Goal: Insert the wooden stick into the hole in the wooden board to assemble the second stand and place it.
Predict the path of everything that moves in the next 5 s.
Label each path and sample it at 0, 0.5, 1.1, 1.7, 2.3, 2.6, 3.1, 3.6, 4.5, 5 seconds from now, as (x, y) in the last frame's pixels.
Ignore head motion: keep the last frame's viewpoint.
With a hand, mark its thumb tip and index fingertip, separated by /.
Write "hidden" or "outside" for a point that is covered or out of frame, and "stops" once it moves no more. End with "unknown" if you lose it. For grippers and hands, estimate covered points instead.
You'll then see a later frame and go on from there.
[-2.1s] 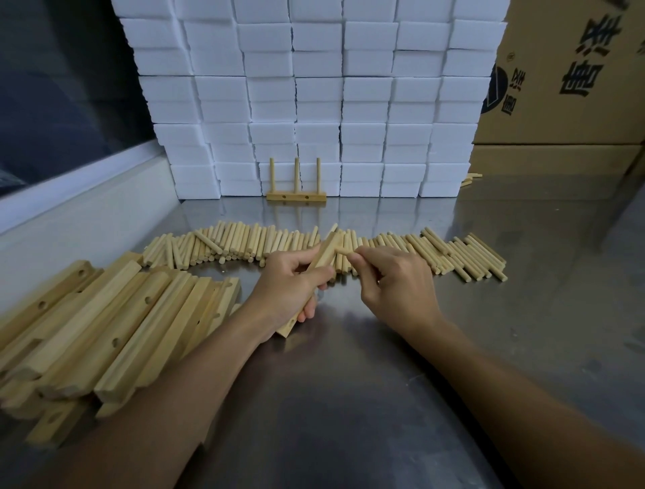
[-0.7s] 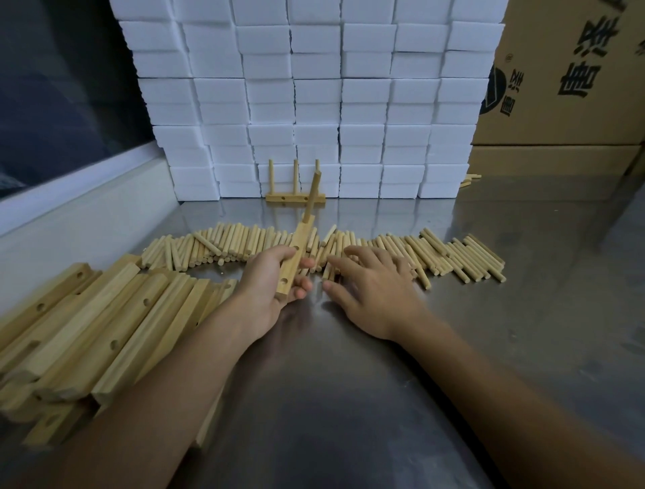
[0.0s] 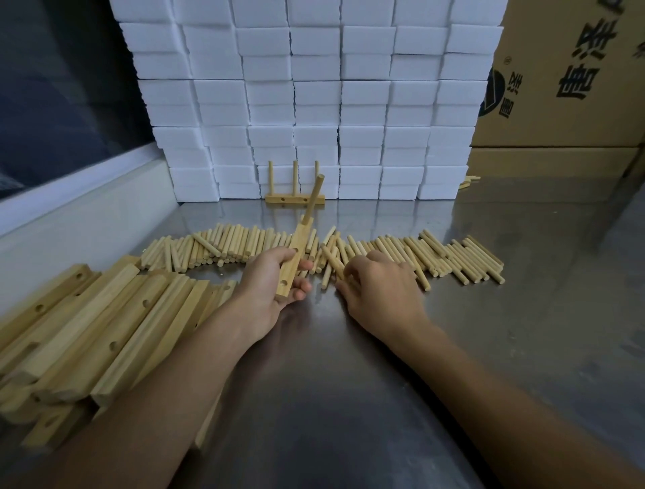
wooden board with holes: (293, 260) (292, 261) (292, 262) (293, 262) (296, 259) (302, 258) (318, 264) (317, 268) (318, 278) (319, 279)
round wooden stick: (313, 199) (311, 198) (312, 198) (313, 199) (309, 194) (320, 195) (344, 203) (344, 207) (351, 214) (353, 213)
round wooden stick: (335, 263) (339, 264) (366, 234) (363, 252) (355, 252) (351, 243) (342, 260) (340, 255) (333, 234) (333, 234)
left hand: (292, 252)/(307, 255) (291, 252)/(303, 255) (291, 252)/(304, 254) (292, 251)/(304, 255) (292, 248)/(302, 255) (297, 250)/(305, 260) (316, 264)/(327, 268) (316, 264)/(326, 267) (320, 270)/(328, 277) (323, 269)/(333, 275)
right hand: (336, 276)/(347, 273) (346, 275)/(356, 283) (365, 232)/(367, 269) (348, 242)/(347, 258) (353, 243)/(365, 253) (353, 254)/(346, 226) (333, 255)/(328, 246) (330, 257)/(318, 250) (319, 233)/(334, 259) (319, 235)/(339, 265)

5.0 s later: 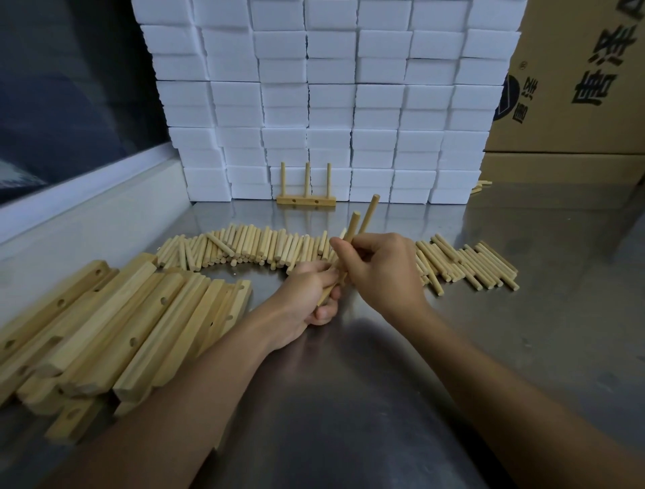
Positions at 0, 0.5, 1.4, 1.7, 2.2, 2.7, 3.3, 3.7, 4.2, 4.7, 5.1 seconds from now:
wooden board with holes: (333, 281) (332, 282) (332, 280) (305, 266) (297, 265) (300, 268) (301, 267) (303, 267) (305, 269) stops
round wooden stick: (368, 216) (368, 217) (316, 215) (273, 211) (260, 216) (268, 214) (271, 214) (272, 215) (274, 216) stops
round wooden stick: (348, 237) (349, 236) (340, 236) (306, 225) (294, 226) (301, 227) (303, 228) (303, 228) (305, 229) (309, 233) (308, 234)
round wooden stick: hidden hidden hidden (365, 276) (357, 274) (390, 240) (386, 255) (397, 240) (361, 247) (347, 249) (345, 256)
left hand: (336, 271)/(346, 278) (335, 272)/(342, 278) (328, 250)/(350, 252) (299, 246)/(312, 248) (289, 246)/(298, 248) (293, 248)/(300, 248) (295, 248)/(302, 249) (295, 248)/(305, 250) (295, 248)/(308, 250) (298, 250)/(314, 253) (297, 252)/(313, 256)
right hand: (334, 237)/(354, 268) (339, 237)/(352, 266) (334, 235)/(332, 253) (371, 227)/(373, 253) (355, 275)/(365, 277) (389, 249)/(383, 249) (371, 245)/(384, 264) (386, 241)/(389, 242) (355, 236)/(355, 238) (339, 254)/(341, 245) (334, 261)/(331, 252)

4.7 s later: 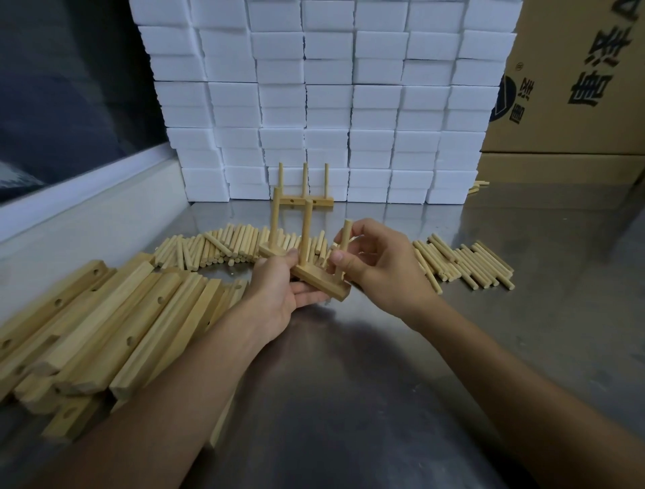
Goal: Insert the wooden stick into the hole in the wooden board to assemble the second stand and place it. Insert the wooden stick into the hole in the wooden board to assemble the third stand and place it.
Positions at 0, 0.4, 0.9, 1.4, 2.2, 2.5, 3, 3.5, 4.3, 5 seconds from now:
wooden board with holes: (305, 271) (304, 273) (306, 275) (305, 275) (304, 272) (295, 266) (317, 229) (308, 211) (302, 203) (308, 203)
round wooden stick: (275, 218) (275, 219) (279, 219) (279, 219) (278, 218) (260, 219) (289, 188) (282, 186) (280, 181) (284, 181)
round wooden stick: (306, 233) (305, 234) (308, 236) (309, 236) (311, 236) (295, 230) (323, 194) (306, 186) (303, 181) (307, 181)
round wooden stick: (343, 249) (341, 255) (341, 257) (343, 256) (346, 256) (334, 241) (360, 200) (332, 187) (325, 181) (329, 182)
left hand: (295, 250)/(311, 253) (295, 251)/(310, 256) (296, 253)/(309, 259) (297, 253)/(308, 258) (297, 253)/(306, 257) (289, 250)/(296, 253) (299, 248)/(305, 252) (304, 258)/(301, 264) (310, 257)/(301, 267) (281, 332)/(266, 313)
right hand: (335, 253)/(338, 245) (331, 260)/(327, 252) (336, 261)/(328, 257) (334, 260)/(329, 258) (338, 259)/(333, 257) (326, 282)/(335, 270) (357, 233)/(357, 232) (338, 208)/(339, 210) (331, 196)/(338, 198) (349, 217)/(348, 225)

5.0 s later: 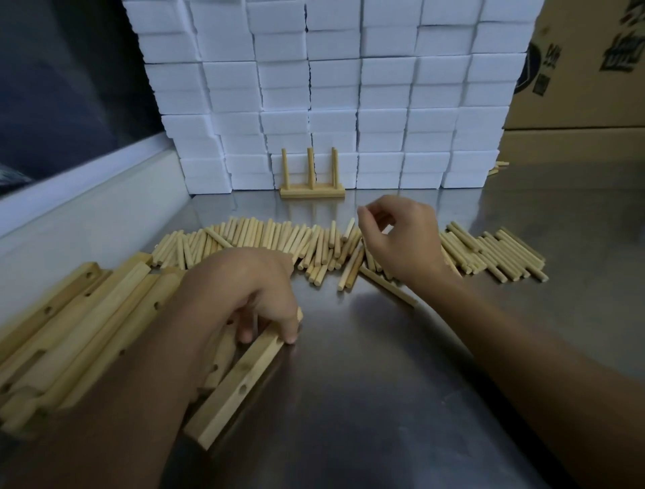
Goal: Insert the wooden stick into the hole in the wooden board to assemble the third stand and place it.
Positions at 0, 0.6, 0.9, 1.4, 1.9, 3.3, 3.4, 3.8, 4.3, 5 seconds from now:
wooden board with holes: (242, 379) (319, 253) (311, 253) (314, 241) (302, 251) (273, 252) (278, 250) (312, 247) (324, 237) (313, 248)
round wooden stick: hidden hidden hidden hidden hidden (318, 271) (327, 253) (363, 236) (358, 223) (354, 233)
left hand: (291, 336)/(274, 316) (318, 222)/(308, 227) (296, 229)/(308, 231) (296, 231)/(312, 227) (295, 235)/(316, 244) (259, 236)/(274, 242) (266, 233)/(279, 239) (309, 230)/(319, 235) (330, 236)/(340, 219) (322, 249)/(317, 234)
right hand: (362, 206)/(361, 215) (341, 232)/(343, 234) (320, 268)/(323, 251) (322, 266)/(320, 241) (332, 247)/(334, 253) (322, 260)/(318, 263) (329, 246)/(327, 250) (344, 228)/(349, 231) (361, 225)/(356, 214) (365, 239)/(355, 232)

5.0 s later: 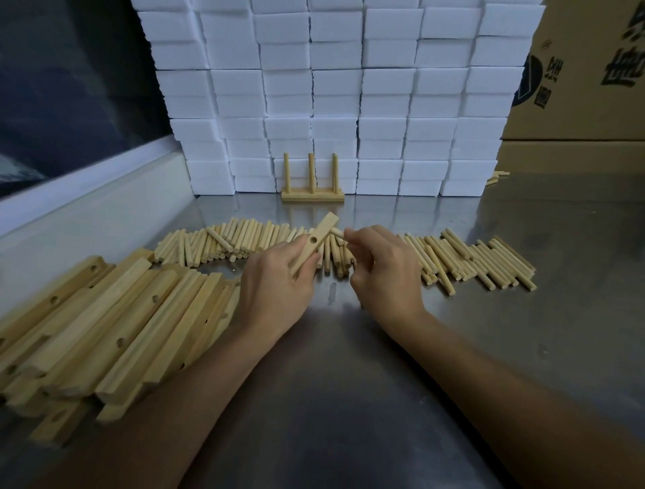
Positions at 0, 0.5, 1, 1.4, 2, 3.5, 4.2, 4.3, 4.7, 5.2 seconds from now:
wooden board with holes: (306, 250) (310, 250) (309, 248) (292, 241) (289, 254) (293, 256) (289, 255) (290, 255) (290, 255) (290, 250)
round wooden stick: (346, 237) (350, 240) (353, 239) (342, 220) (298, 189) (311, 196) (304, 194) (303, 193) (305, 193) (296, 186)
round wooden stick: hidden hidden hidden hidden hidden (344, 272) (343, 231) (350, 235) (354, 229) (352, 240)
left hand: (315, 251)/(311, 237) (313, 255)/(310, 232) (314, 251)/(308, 229) (296, 240)/(294, 225) (293, 241)/(299, 249) (301, 261)/(303, 254) (298, 261)/(302, 256) (297, 260)/(301, 256) (297, 259)/(303, 255) (303, 249)/(307, 249)
right hand: (356, 243)/(347, 236) (360, 246)/(349, 240) (352, 239)/(347, 230) (376, 224)/(370, 216) (328, 260)/(335, 245) (316, 275)/(334, 273) (364, 231)/(365, 228) (366, 230)/(368, 221) (358, 224)/(362, 226) (342, 232)/(349, 243)

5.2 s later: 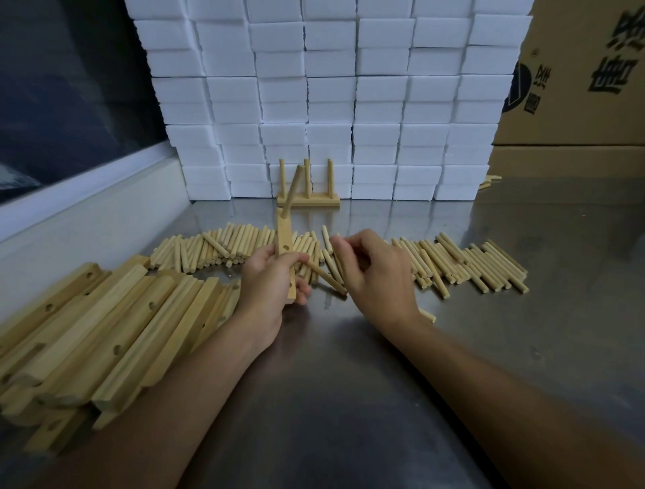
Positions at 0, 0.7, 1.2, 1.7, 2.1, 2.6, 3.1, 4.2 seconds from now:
wooden board with holes: (286, 255) (288, 249) (293, 249) (304, 251) (304, 255) (306, 257) (300, 252) (306, 259)
round wooden stick: (292, 192) (292, 184) (297, 185) (321, 187) (330, 197) (331, 197) (316, 192) (321, 186)
round wooden stick: (348, 245) (351, 237) (350, 234) (338, 233) (324, 231) (320, 229) (310, 226) (319, 219)
left hand: (299, 254)/(304, 254) (292, 251)/(297, 250) (297, 248)/(307, 256) (307, 252)/(315, 263) (309, 257)/(318, 264) (311, 262)/(319, 266) (305, 256)/(311, 265) (296, 238)/(317, 255)
right hand: (338, 237)/(344, 248) (347, 238)/(343, 219) (341, 229)/(337, 229) (331, 226)/(321, 239) (314, 227)/(315, 236) (310, 231)/(312, 239) (299, 222)/(308, 238) (309, 219)/(309, 230)

